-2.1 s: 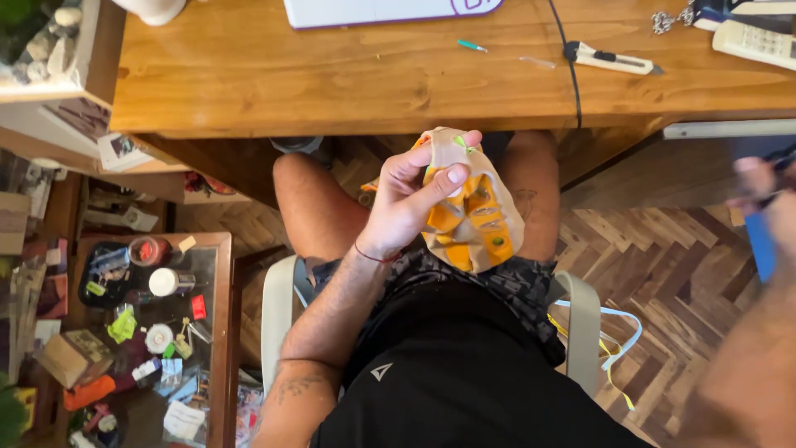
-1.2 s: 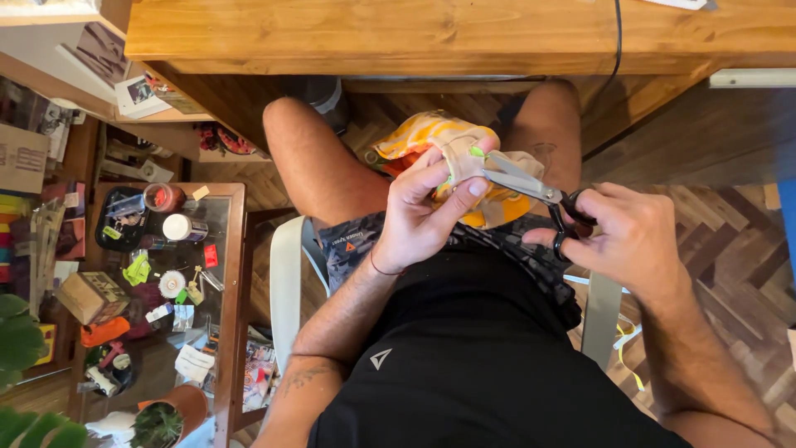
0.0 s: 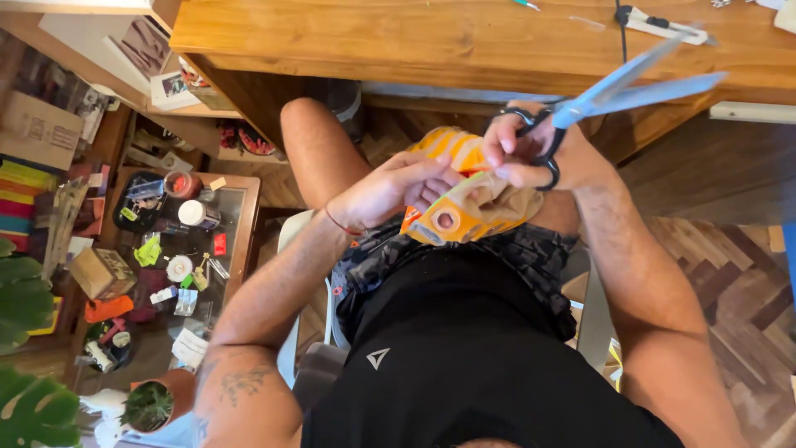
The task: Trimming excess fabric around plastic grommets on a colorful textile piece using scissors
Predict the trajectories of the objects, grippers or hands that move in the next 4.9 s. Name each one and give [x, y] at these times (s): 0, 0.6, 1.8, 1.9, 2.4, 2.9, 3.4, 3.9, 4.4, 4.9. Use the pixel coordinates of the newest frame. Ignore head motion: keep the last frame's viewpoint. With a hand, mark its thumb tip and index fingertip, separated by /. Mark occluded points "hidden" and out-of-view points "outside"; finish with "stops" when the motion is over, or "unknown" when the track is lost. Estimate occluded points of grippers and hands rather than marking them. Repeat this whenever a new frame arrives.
orange, beige and green fabric with grommets: [468, 189] [465, 170] [484, 181] [492, 186] [484, 146] [466, 119] [465, 129] [465, 128] [467, 132] [466, 137]
black-handled scissors: [572, 112] [555, 265] [590, 187] [624, 159] [566, 141] [501, 177] [539, 175] [539, 170] [547, 176] [543, 177]
left hand: [452, 169]/[462, 182] [497, 221]/[492, 214] [480, 190]/[475, 193] [489, 176]/[480, 177] [461, 144]/[449, 146] [451, 97]/[457, 117] [425, 121]/[445, 112] [430, 125]/[442, 120] [432, 130]/[445, 124] [437, 136]/[449, 129]
right hand: [494, 174]/[504, 149] [493, 221]/[518, 218] [547, 225]/[555, 195] [527, 215]/[546, 184] [500, 125]/[527, 123] [482, 127]/[502, 134] [494, 148]/[523, 140] [518, 196]/[582, 200] [560, 204]/[604, 215] [534, 219]/[596, 212]

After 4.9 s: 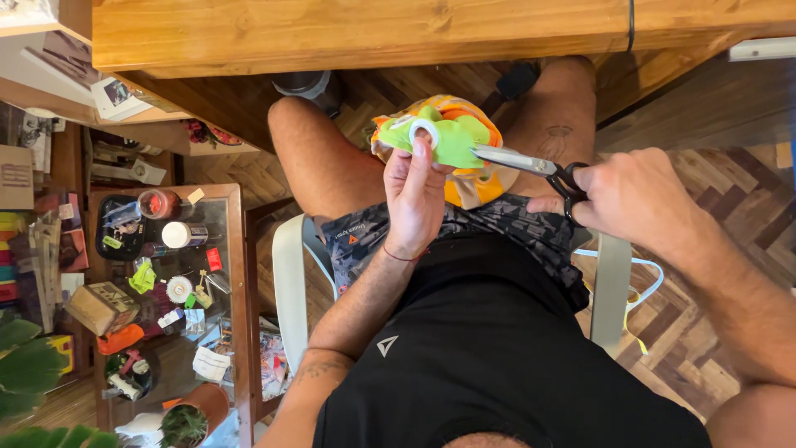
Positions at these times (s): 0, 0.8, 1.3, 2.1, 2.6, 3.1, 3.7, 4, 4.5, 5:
orange, beige and green fabric with grommets: [451, 146] [449, 144] [452, 142] [453, 145] [446, 136] [446, 135] [446, 136] [444, 138] stops
black-handled scissors: [541, 167] [524, 170] [515, 175] [542, 151] [488, 206] [474, 204] [468, 204] [469, 208] [482, 213] [487, 202]
left hand: [418, 148]/[431, 140] [412, 151]/[427, 139] [421, 152]/[433, 137] [415, 150]/[426, 135] [401, 133]/[418, 110] [404, 139]/[420, 112] [408, 138]/[422, 115] [405, 138]/[419, 119] [397, 133]/[415, 116] [400, 135]/[422, 120]
right hand: [535, 215]/[602, 200] [528, 199]/[559, 211] [490, 207]/[545, 216] [500, 195]/[532, 223] [555, 222]/[509, 299] [522, 224]/[485, 300] [490, 235]/[475, 298] [486, 242]/[479, 298] [512, 247]/[496, 301] [517, 237]/[509, 291]

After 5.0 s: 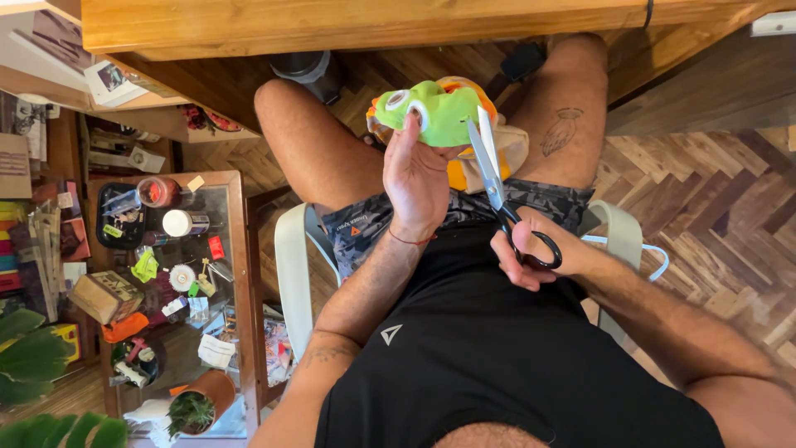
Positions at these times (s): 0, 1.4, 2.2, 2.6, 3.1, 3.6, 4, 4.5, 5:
orange, beige and green fabric with grommets: [445, 122] [456, 132] [460, 141] [468, 147] [470, 142] [462, 116] [451, 100] [450, 114] [448, 123]
black-handled scissors: [494, 189] [508, 197] [523, 201] [535, 203] [542, 194] [578, 139] [563, 129] [556, 145] [605, 151]
left hand: [404, 119]/[427, 103] [427, 115]/[446, 121] [460, 108]/[464, 131] [483, 121]/[474, 145] [498, 123]/[483, 145] [468, 75]/[468, 97] [412, 64]/[424, 76] [395, 87]/[423, 76] [420, 111]/[432, 94]
right hand: [524, 225]/[515, 280] [553, 232]/[553, 277] [555, 251]/[586, 266] [566, 250]/[606, 257] [577, 240]/[631, 242] [631, 184]/[620, 226] [528, 177]/[547, 173] [523, 201]/[541, 195] [477, 176]/[505, 123]

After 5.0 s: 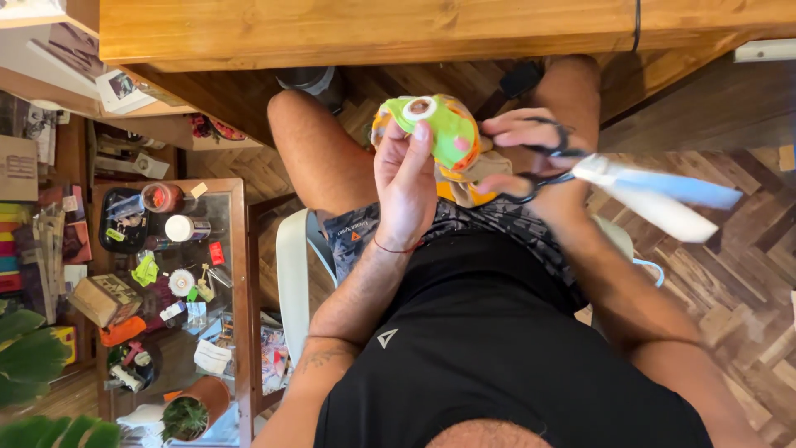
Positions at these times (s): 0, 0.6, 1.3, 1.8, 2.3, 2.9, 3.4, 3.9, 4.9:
orange, beige and green fabric with grommets: [448, 139] [491, 138] [490, 135] [488, 152] [483, 154] [471, 150] [473, 160] stops
black-handled scissors: [595, 169] [605, 12] [610, 25] [605, 41] [592, 38] [554, 114] [527, 136] [524, 140] [511, 175]
left hand: [421, 127]/[433, 112] [489, 109]/[493, 77] [477, 80]/[466, 107] [484, 119]/[470, 92] [493, 146]/[479, 121] [447, 129]/[425, 94] [456, 146]/[442, 69] [462, 155]/[453, 66] [470, 156]/[465, 84]
right hand: [474, 190]/[501, 140] [544, 70]/[542, 66] [529, 61]/[540, 66] [523, 95]/[531, 99] [511, 91]/[520, 94] [527, 138]/[586, 145] [512, 163]/[575, 159] [504, 172]/[569, 161] [489, 214]/[533, 211]

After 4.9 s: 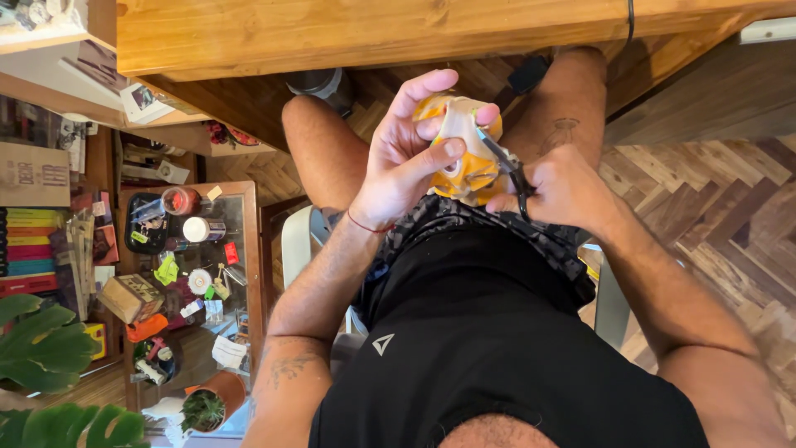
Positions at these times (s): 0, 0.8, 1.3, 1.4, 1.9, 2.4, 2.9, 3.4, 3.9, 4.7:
black-handled scissors: [510, 167] [530, 169] [542, 178] [542, 179] [541, 194] [527, 205] [531, 206] [530, 218] [529, 223] [550, 226]
left hand: [458, 147]/[450, 76] [472, 130]/[445, 68] [483, 149]/[453, 82] [484, 151]/[454, 84] [485, 167]/[460, 96] [488, 168]/[465, 98] [495, 174]/[476, 103] [503, 178]/[475, 107] [504, 179]/[477, 112] [512, 179]/[493, 134]
right hand: [488, 207]/[534, 203] [500, 216]/[558, 217] [518, 223]/[582, 220] [518, 225]/[580, 219] [524, 240]/[582, 234] [510, 252]/[561, 252] [514, 253]/[570, 252] [509, 257]/[560, 272] [504, 265]/[560, 280] [527, 264]/[573, 278]

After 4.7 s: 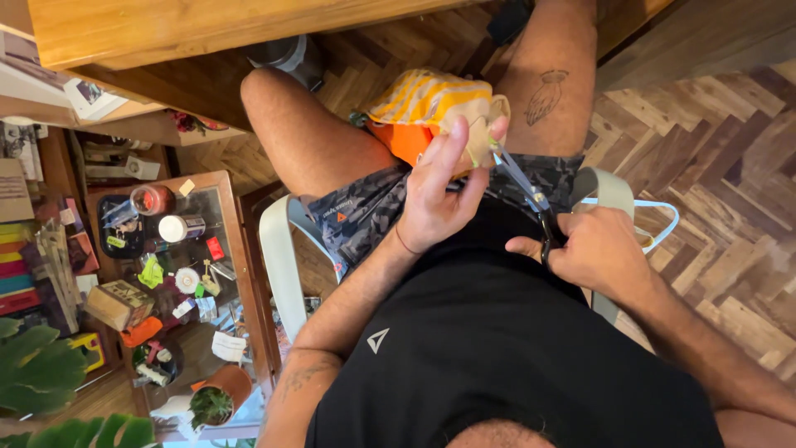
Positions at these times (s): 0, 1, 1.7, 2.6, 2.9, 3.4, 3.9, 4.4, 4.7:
orange, beige and green fabric with grommets: [440, 117] [451, 122] [417, 139] [407, 129] [413, 128] [431, 119] [429, 111] [440, 108] [431, 97]
black-handled scissors: [536, 199] [664, 133] [501, 62] [528, 206] [543, 194] outside [450, 4] outside outside
left hand: [490, 159]/[464, 115] [464, 157]/[439, 82] [396, 149]/[371, 121] [398, 149]/[403, 152] [404, 137]/[400, 128] [403, 109]/[430, 111] [401, 85]/[413, 102] [427, 81]/[421, 57] [393, 75]/[386, 73]
right hand: [514, 241]/[562, 250] [581, 186]/[568, 191] [422, 128]/[425, 110] [444, 157]/[448, 153] [497, 181]/[465, 153] [454, 79]/[449, 62] [443, 101]/[440, 93] [450, 87]/[451, 89] [458, 75]/[460, 71]

